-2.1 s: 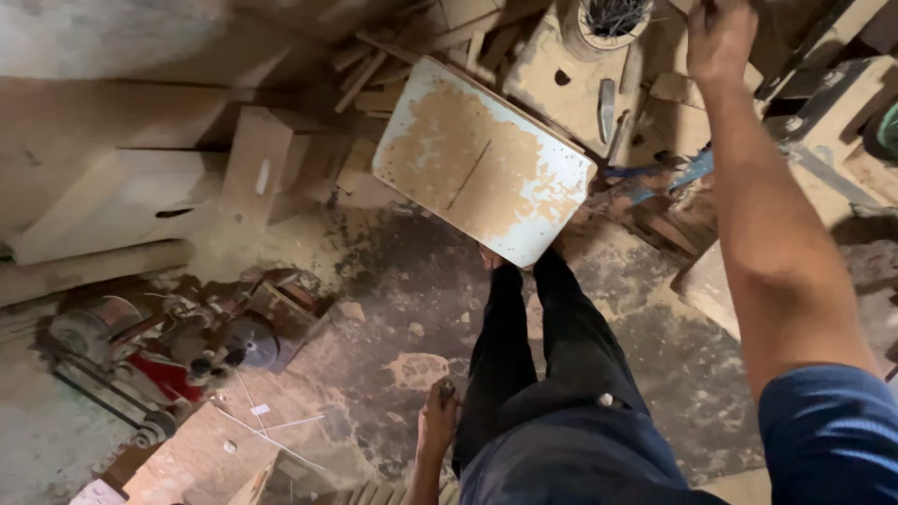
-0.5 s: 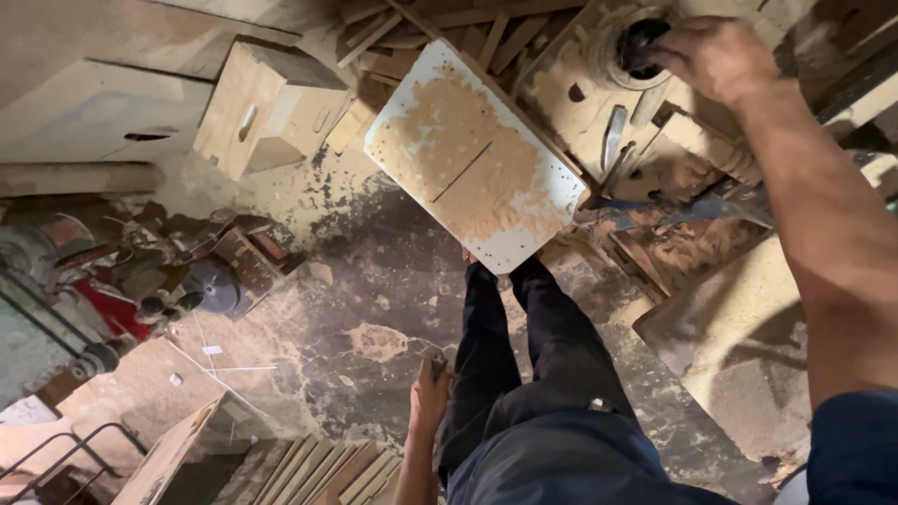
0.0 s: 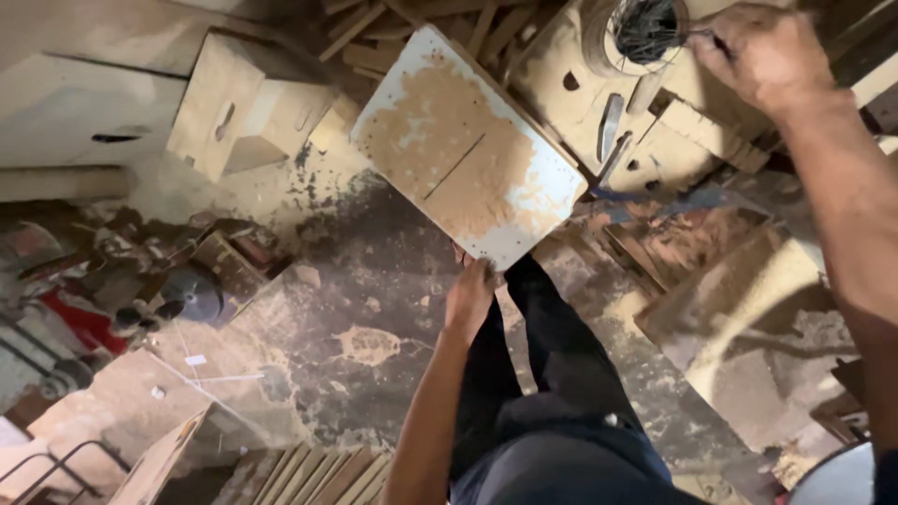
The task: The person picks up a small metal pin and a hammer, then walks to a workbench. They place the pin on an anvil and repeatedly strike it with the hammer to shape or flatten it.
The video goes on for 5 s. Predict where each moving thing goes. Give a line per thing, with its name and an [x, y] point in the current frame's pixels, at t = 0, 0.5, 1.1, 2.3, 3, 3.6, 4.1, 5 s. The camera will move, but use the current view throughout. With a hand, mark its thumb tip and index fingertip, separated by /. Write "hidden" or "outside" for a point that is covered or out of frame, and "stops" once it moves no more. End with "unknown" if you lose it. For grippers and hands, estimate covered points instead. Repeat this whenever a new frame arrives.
small metal blade clamp with stem: [488, 269] [500, 224] stops
bundle of thin wire saw blades: [673, 34] [702, 72] [583, 220] outside [607, 423] [771, 449] outside outside
left hand: [493, 282]/[486, 269] [690, 71]/[697, 7] [616, 219]/[634, 205] outside [681, 60]/[682, 50] [707, 415]/[715, 402] outside outside
right hand: [706, 49]/[726, 42] [704, 65]/[726, 56] [597, 250]/[631, 209] outside [604, 430]/[581, 429] [740, 450]/[714, 424] outside outside

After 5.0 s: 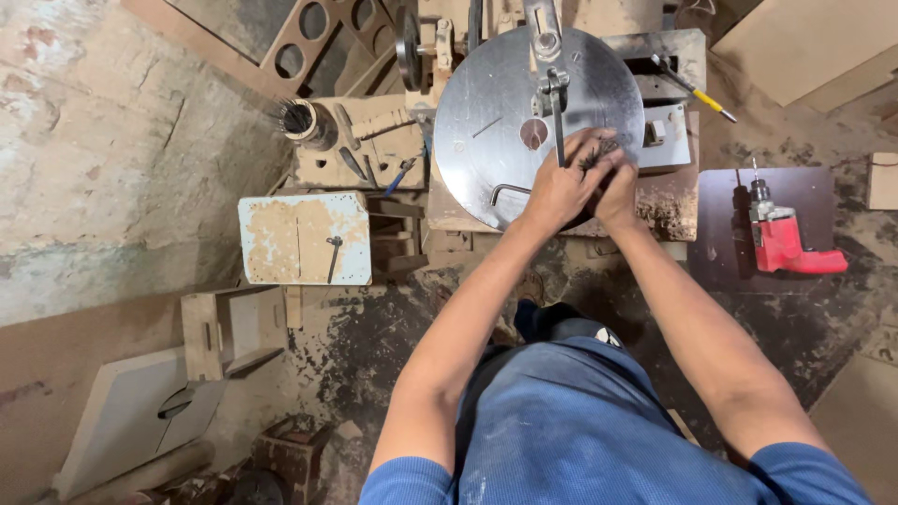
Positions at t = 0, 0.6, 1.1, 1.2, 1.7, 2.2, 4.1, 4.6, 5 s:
bundle of thin wire saw blades: [595, 154] [570, 230] [625, 230] [619, 212] [503, 199] [385, 277] [150, 345] [183, 305] [139, 325]
left hand: [615, 156]/[608, 138] [522, 216]/[538, 215] [510, 288]/[524, 291] [519, 271]/[532, 268] [522, 232]/[547, 213] [427, 310]/[452, 294] [203, 337]/[252, 327] [211, 330]/[256, 326] [184, 342]/[209, 319]
right hand: [588, 159]/[586, 160] [637, 237]/[634, 240] [635, 253]/[627, 260] [620, 253]/[611, 268] [573, 245]/[514, 245] [376, 243]/[366, 229] [87, 335]/[90, 324] unknown

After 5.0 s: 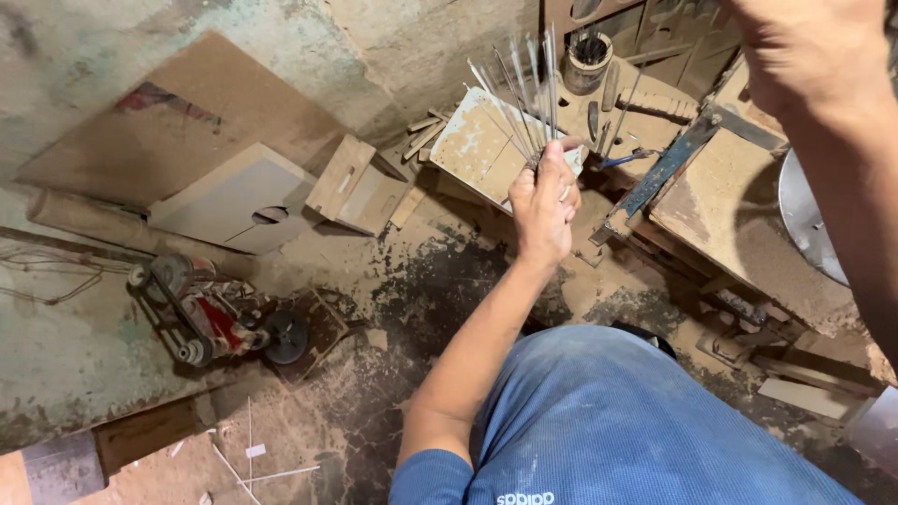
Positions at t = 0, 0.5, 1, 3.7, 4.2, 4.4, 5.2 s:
small metal blade clamp with stem: [528, 177] [528, 177] [528, 177] [528, 177] [528, 177] [532, 172] [714, 259]
bundle of thin wire saw blades: [533, 105] [563, 99] [543, 110] hidden hidden hidden hidden
single thin metal pin (wire blade): hidden [646, 33] [595, 85] [550, 149] [590, 163] [611, 171] [753, 222]
left hand: [558, 146]/[584, 142] [580, 152]/[598, 149] [556, 157]/[570, 152] [552, 162]/[560, 159] [572, 207]/[582, 209] [534, 194]/[526, 191] [699, 281]/[706, 292]

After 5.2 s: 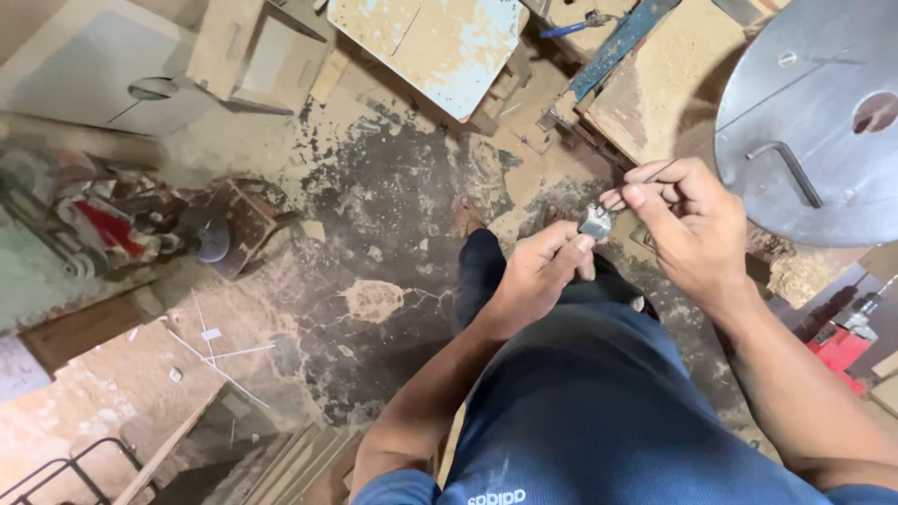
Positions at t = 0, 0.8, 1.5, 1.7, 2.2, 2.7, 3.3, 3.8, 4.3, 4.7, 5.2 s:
small metal blade clamp with stem: [595, 226] [669, 277] [662, 298] [659, 299] [639, 290] [643, 296] [650, 271] [636, 329] [628, 344] [633, 356] [575, 386]
single thin metal pin (wire blade): [657, 173] [710, 235] [700, 248] [698, 251] [696, 225] [702, 195] [666, 186] [626, 228] [602, 243] [607, 257] hidden
L-shaped hex key: [789, 163] [789, 163] [789, 163] [789, 163] [789, 163] [789, 163] [771, 154] [696, 340] [689, 342] [672, 339] [633, 398]
left hand: [585, 239]/[593, 250] [661, 291]/[676, 303] [628, 292]/[670, 314] [631, 304]/[666, 321] [634, 309]/[648, 304] [632, 317]/[662, 332] [639, 286]/[663, 277] [619, 342]/[656, 356] [607, 358]/[656, 371] [615, 382]/[663, 370] [595, 450]/[615, 364]
right hand: [637, 189]/[637, 180] [694, 253]/[692, 239] [684, 269]/[682, 258] [682, 276]/[680, 262] [695, 246]/[667, 249] [676, 280]/[658, 287] [768, 164]/[774, 159] [726, 351]/[694, 321] [728, 362]/[689, 327] [702, 331]/[660, 328] [621, 432]/[637, 430]

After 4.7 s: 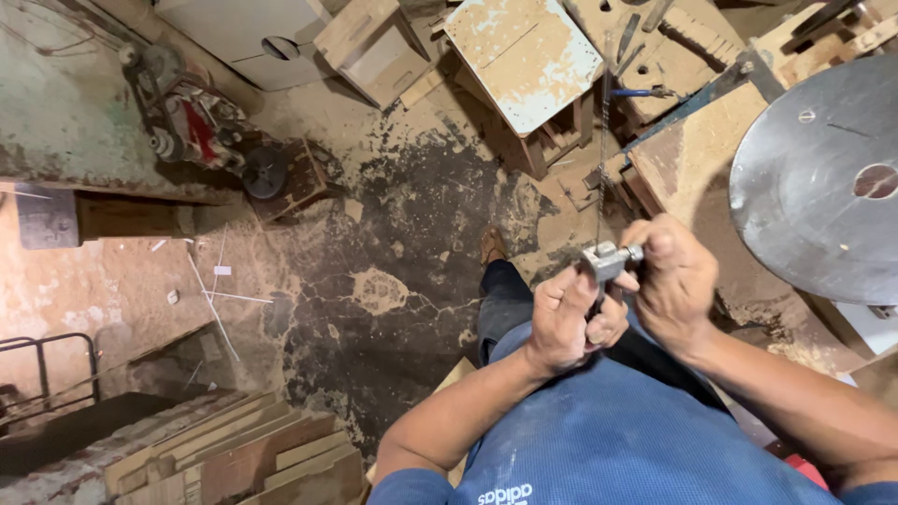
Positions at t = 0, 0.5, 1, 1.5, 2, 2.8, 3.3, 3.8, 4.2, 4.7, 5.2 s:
small metal blade clamp with stem: [602, 264] [543, 260] [415, 255] [358, 157] [292, 207] outside outside outside outside outside outside
single thin metal pin (wire blade): [603, 161] hidden hidden hidden hidden hidden hidden outside outside outside outside
L-shaped hex key: [638, 252] [578, 302] [457, 270] [405, 108] [440, 49] hidden hidden hidden hidden hidden hidden
left hand: [580, 276]/[624, 285] [545, 298]/[584, 255] [433, 284]/[445, 247] [368, 153]/[361, 148] [295, 211]/[290, 211] outside outside outside outside outside outside
right hand: [664, 239]/[632, 257] [571, 326]/[586, 344] [460, 255]/[440, 256] [417, 125]/[433, 141] [439, 48]/[462, 37] outside outside outside outside outside outside

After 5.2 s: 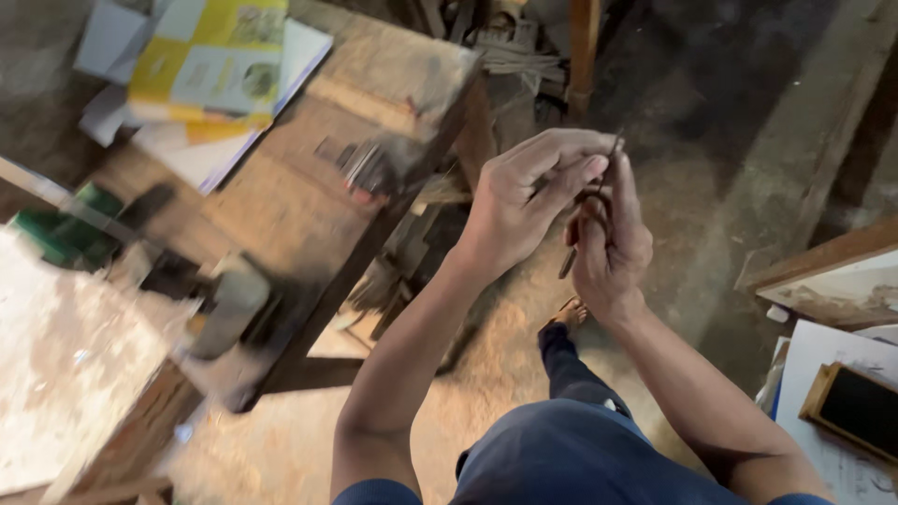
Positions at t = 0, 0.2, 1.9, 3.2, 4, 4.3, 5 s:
small metal blade clamp with stem: [589, 213] [608, 115] outside outside outside outside outside
single thin metal pin (wire blade): [613, 151] hidden outside outside outside outside outside
left hand: [596, 163]/[605, 140] [624, 45]/[632, 34] outside outside outside outside outside
right hand: [599, 211]/[621, 157] [613, 133]/[624, 74] outside outside outside outside outside

